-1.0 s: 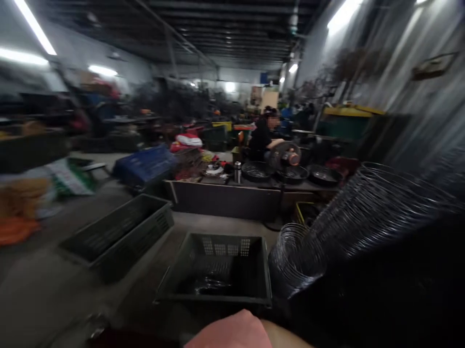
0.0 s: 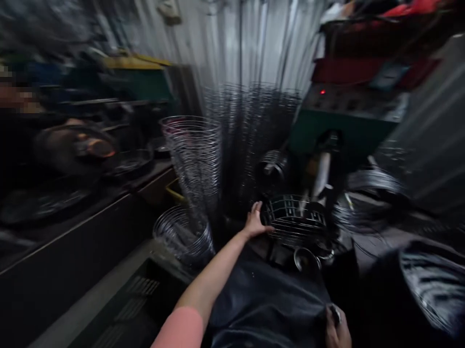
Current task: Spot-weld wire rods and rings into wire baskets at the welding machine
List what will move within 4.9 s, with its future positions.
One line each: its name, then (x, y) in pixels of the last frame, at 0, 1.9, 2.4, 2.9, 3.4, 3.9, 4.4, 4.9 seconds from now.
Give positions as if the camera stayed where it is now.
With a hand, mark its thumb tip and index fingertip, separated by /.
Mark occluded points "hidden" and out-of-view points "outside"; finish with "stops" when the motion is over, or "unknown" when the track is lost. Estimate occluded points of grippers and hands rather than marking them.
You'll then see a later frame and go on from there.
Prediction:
round wire basket: (294, 218) hidden hidden (298, 243) (301, 250) (300, 247) (301, 241) (300, 235)
small bunch of short wire rods: hidden hidden hidden hidden (308, 255) (300, 254) (302, 247) (304, 239)

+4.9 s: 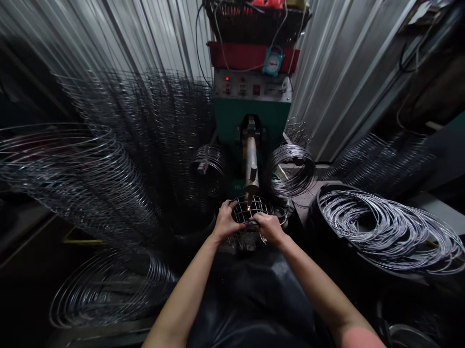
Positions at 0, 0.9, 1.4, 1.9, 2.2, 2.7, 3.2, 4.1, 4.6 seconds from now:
round wire basket: (249, 219) (248, 212) (247, 209) (243, 211) (240, 223) (248, 237) (246, 235) (247, 229) (244, 226)
small bunch of short wire rods: (254, 221) (289, 258) (294, 262) (292, 282) (285, 264) (254, 237) (255, 235) (252, 232) (253, 226)
left hand: (244, 225)/(238, 203) (244, 211)/(233, 195) (243, 211)/(236, 193) (232, 223)/(219, 199) (234, 231)/(223, 208) (242, 246)/(241, 216) (243, 243)/(242, 215) (243, 234)/(242, 208) (244, 227)/(243, 203)
right hand: (253, 224)/(249, 222) (285, 250)/(288, 249) (286, 261)/(287, 261) (286, 280)/(284, 278) (280, 270)/(277, 265) (251, 237)/(250, 241) (250, 238)/(248, 239) (249, 233)/(247, 233) (250, 226)/(247, 225)

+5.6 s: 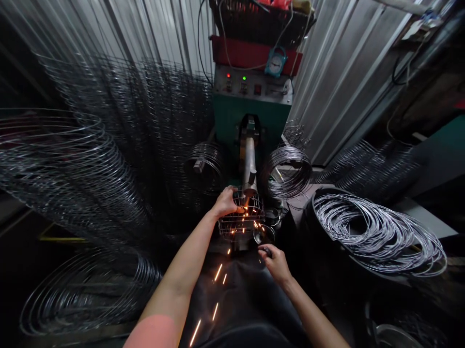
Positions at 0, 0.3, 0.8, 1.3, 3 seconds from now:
round wire basket: (242, 215) (244, 222) (243, 231) (239, 229) hidden
small bunch of short wire rods: (265, 251) (270, 267) (278, 263) hidden hidden
left hand: (242, 209)/(239, 190) (240, 220)/(238, 197) (240, 232)/(238, 205) (242, 200)/(235, 204) (82, 299)/(98, 292)
right hand: (260, 250)/(257, 249) (264, 266)/(262, 268) (272, 260)/(269, 261) (251, 200)/(254, 206) unknown

